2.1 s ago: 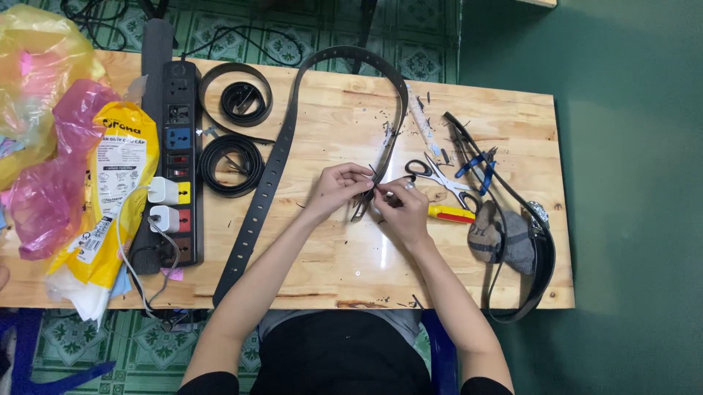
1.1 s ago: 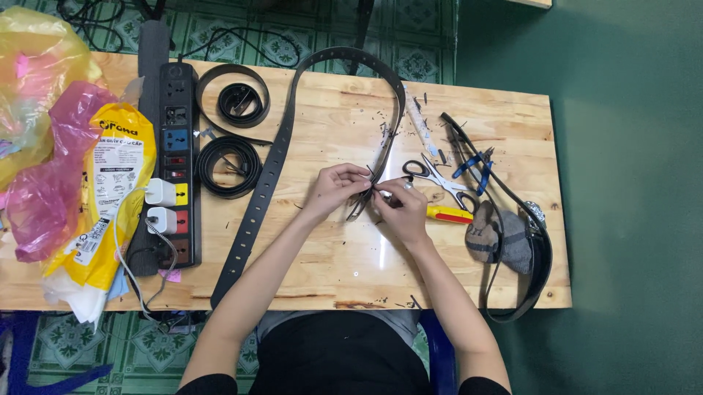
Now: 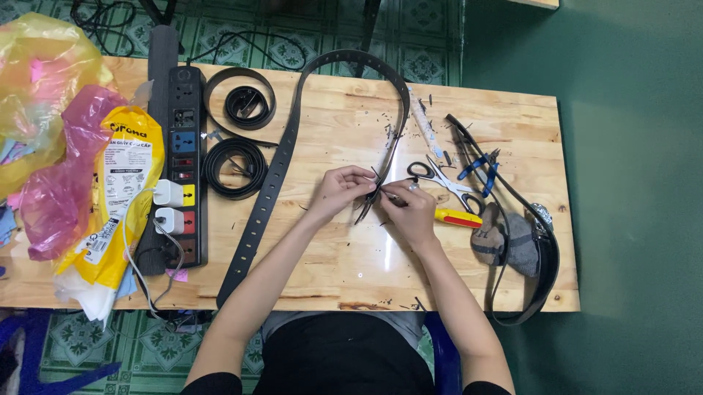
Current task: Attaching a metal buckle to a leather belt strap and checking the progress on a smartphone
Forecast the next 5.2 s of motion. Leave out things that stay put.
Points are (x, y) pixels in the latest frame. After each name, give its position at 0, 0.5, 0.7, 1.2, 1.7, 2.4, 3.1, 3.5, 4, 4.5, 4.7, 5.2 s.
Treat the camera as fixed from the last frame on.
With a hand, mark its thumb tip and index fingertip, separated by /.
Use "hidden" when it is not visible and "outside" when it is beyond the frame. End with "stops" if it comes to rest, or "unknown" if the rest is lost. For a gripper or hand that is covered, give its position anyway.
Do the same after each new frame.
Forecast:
right hand: (383, 191)/(381, 190) (381, 195)/(379, 192) (381, 195)/(379, 191) (380, 194)/(380, 190) (383, 194)/(381, 189) (387, 190)/(383, 190) (401, 186)/(397, 190) (394, 187)/(392, 186) (406, 180)/(402, 168) (412, 182)/(413, 174) (409, 183)/(415, 172) (394, 189)/(413, 169)

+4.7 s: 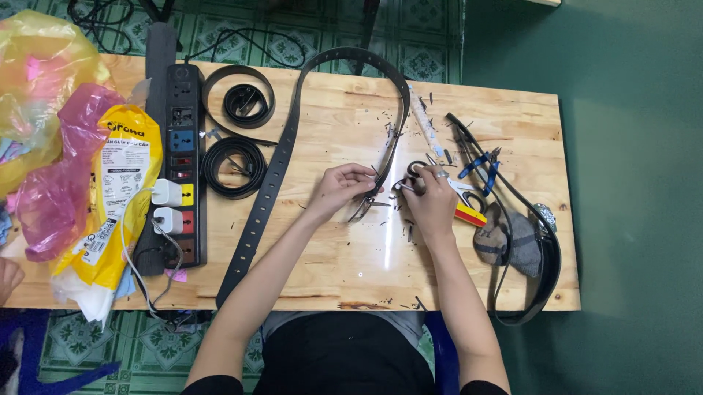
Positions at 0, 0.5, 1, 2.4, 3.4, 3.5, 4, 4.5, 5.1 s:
small black-handled scissors: (412, 187) (404, 193) (408, 194) hidden (385, 194) (385, 194) hidden hidden hidden
left hand: (374, 186)/(375, 171) (375, 188)/(375, 172) (372, 177)/(373, 164) (375, 190)/(378, 174) (366, 180)/(365, 164) (366, 181)/(365, 164) (374, 195)/(375, 181) stops
right hand: (409, 182)/(416, 171) (395, 188)/(413, 168) (438, 174)/(437, 168) (381, 193)/(384, 173) (373, 201)/(380, 168) (374, 199)/(382, 167) (382, 195)/(380, 179) (376, 199)/(375, 193) (382, 195)/(383, 194)

